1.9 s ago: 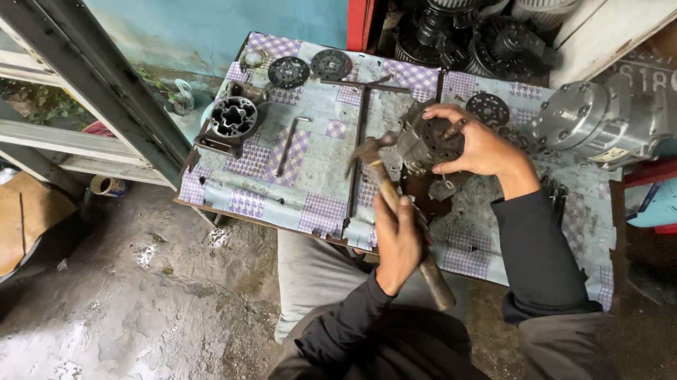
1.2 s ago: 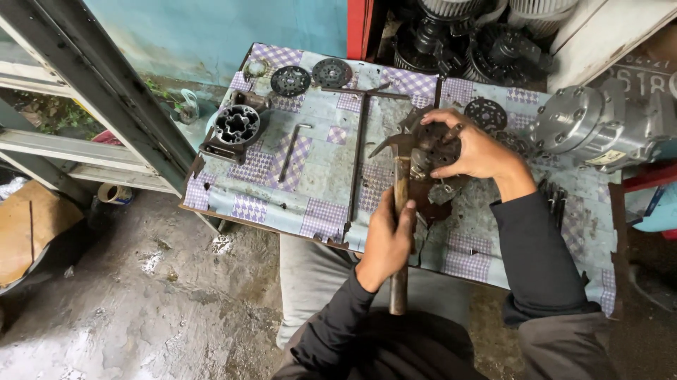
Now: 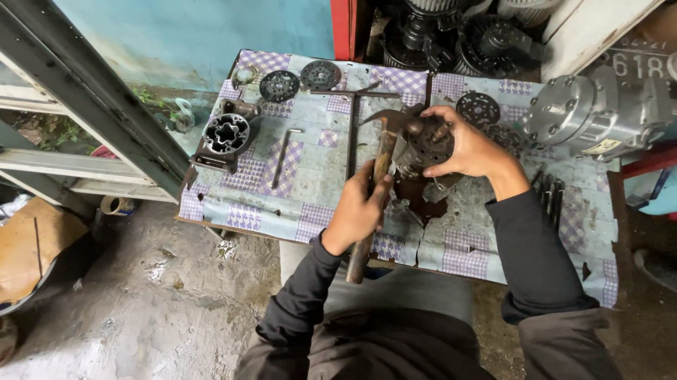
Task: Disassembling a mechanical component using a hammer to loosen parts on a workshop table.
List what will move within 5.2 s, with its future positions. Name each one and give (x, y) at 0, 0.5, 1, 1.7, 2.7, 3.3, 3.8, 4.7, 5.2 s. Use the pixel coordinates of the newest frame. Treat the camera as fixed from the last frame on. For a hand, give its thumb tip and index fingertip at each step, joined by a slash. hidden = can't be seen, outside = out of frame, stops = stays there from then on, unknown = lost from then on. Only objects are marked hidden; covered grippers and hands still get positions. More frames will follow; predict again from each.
wooden-handled claw hammer: (376, 185) (364, 183) (350, 204) (353, 218) (360, 212) (362, 210) (368, 213) (361, 214) (343, 210)
metal compressor body with shaft: (427, 145) (425, 144) (420, 145) (420, 151) (419, 153) (420, 154) (425, 154) (418, 156) (409, 152)
left hand: (388, 179)/(387, 170) (372, 175)/(374, 162) (355, 192)/(361, 182) (360, 206)/(365, 195) (364, 201)/(367, 187) (365, 201)/(365, 185) (373, 202)/(379, 188) (367, 203)/(372, 190) (348, 200)/(350, 188)
right hand: (426, 175)/(424, 113) (426, 176)/(424, 115) (411, 178)/(416, 116) (412, 182)/(406, 117) (409, 180)/(414, 130) (409, 180)/(416, 131) (410, 181)/(418, 131) (405, 180)/(414, 130) (385, 161)/(416, 123)

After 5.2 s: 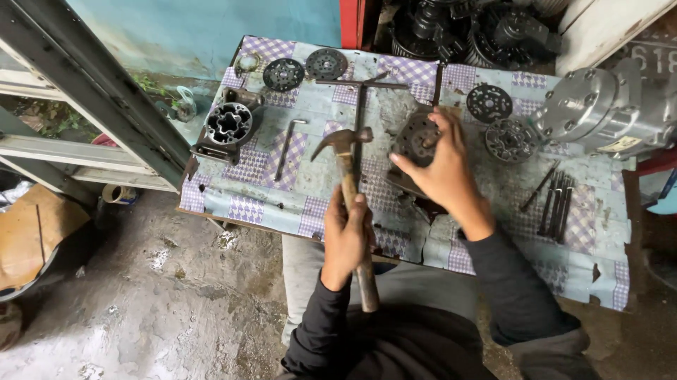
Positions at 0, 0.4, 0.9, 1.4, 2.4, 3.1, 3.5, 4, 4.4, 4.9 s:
wooden-handled claw hammer: (352, 208) (347, 220) (363, 210) (354, 191) (352, 177) (346, 165) (324, 195) (320, 206) (326, 208) (327, 213)
metal compressor body with shaft: (421, 148) (417, 154) (415, 149) (392, 139) (394, 131) (394, 132) (401, 132) (404, 116) (397, 117) (402, 125)
left hand: (358, 198)/(360, 186) (352, 211)/(353, 194) (377, 212)/(375, 183) (372, 192)/(361, 166) (374, 177)/(365, 147) (363, 169)/(355, 133) (326, 180)/(325, 166) (326, 197)/(325, 175) (331, 197)/(330, 177) (333, 203)/(332, 183)
right hand: (396, 158)/(429, 118) (413, 193)/(420, 114) (416, 178)/(411, 116) (384, 167)/(400, 117) (382, 160)/(407, 104) (385, 166)/(408, 110) (384, 138)/(411, 106) (384, 103)/(404, 97) (367, 106)/(390, 96) (378, 117)/(412, 109)

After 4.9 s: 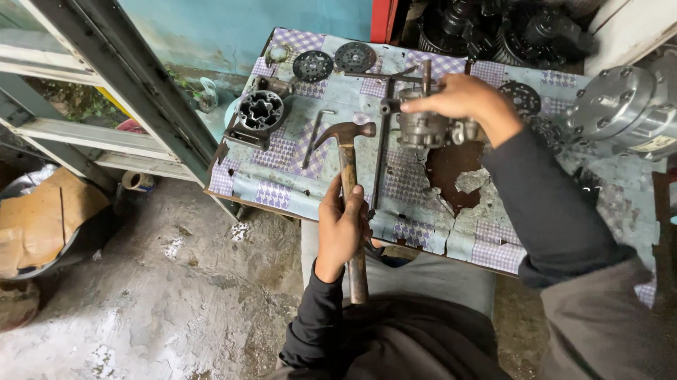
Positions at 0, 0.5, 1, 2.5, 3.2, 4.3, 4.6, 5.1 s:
wooden-handled claw hammer: (350, 201) (380, 212) (370, 215) (371, 194) (347, 187) (356, 183) (363, 190) (369, 189)
metal compressor body with shaft: (427, 118) (429, 133) (416, 138) (423, 146) (422, 136) (420, 144) (432, 140) (431, 128)
left hand: (358, 190)/(356, 171) (383, 199)/(378, 183) (373, 201)/(366, 185) (375, 177)/(374, 164) (352, 173)/(349, 164) (362, 170)/(361, 159) (371, 177)/(372, 164) (373, 175)/(376, 161)
right hand: (405, 108)/(438, 103) (406, 155)/(452, 113) (409, 162)/(425, 111) (418, 166)/(430, 114) (436, 159)/(445, 129) (410, 170)/(440, 116) (437, 171)/(437, 106) (434, 151)/(438, 112)

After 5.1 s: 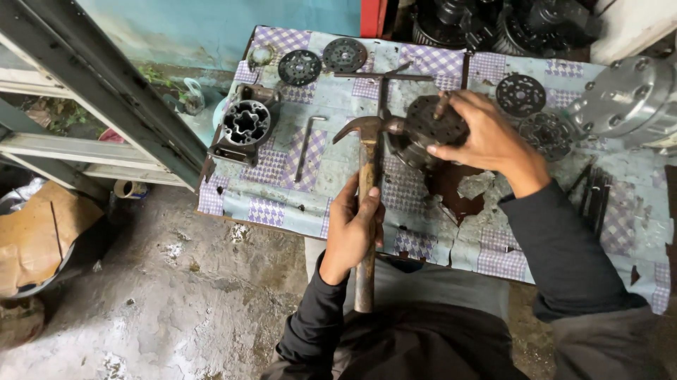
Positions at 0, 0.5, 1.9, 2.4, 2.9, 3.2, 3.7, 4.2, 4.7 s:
wooden-handled claw hammer: (367, 203) (382, 191) (388, 211) (391, 217) (398, 209) (403, 207) (397, 205) (411, 212) (409, 213)
metal compressor body with shaft: (432, 129) (434, 115) (435, 114) (436, 120) (437, 123) (439, 119) (450, 128) stops
left hand: (371, 190)/(373, 171) (394, 193)/(382, 162) (395, 202)/(388, 177) (398, 209)/(392, 183) (402, 202)/(397, 177) (408, 201)/(398, 175) (401, 200)/(380, 174) (421, 206)/(399, 181) (424, 210)/(395, 183)
right hand: (435, 154)/(439, 112) (436, 116)/(441, 104) (425, 145)/(470, 87) (438, 177)/(447, 74) (432, 170)/(440, 92) (433, 171)/(454, 87) (434, 178)/(475, 89) stops

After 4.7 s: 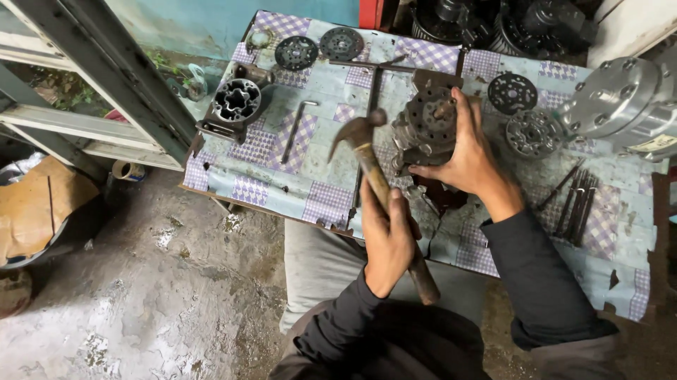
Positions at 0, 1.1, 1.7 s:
wooden-handled claw hammer: (384, 198) (386, 200) (339, 177)
left hand: (397, 195)/(372, 169) (398, 197)/(377, 172) (346, 167)/(341, 162)
right hand: (410, 170)/(453, 84) (410, 168)/(453, 84) (417, 142)/(457, 86)

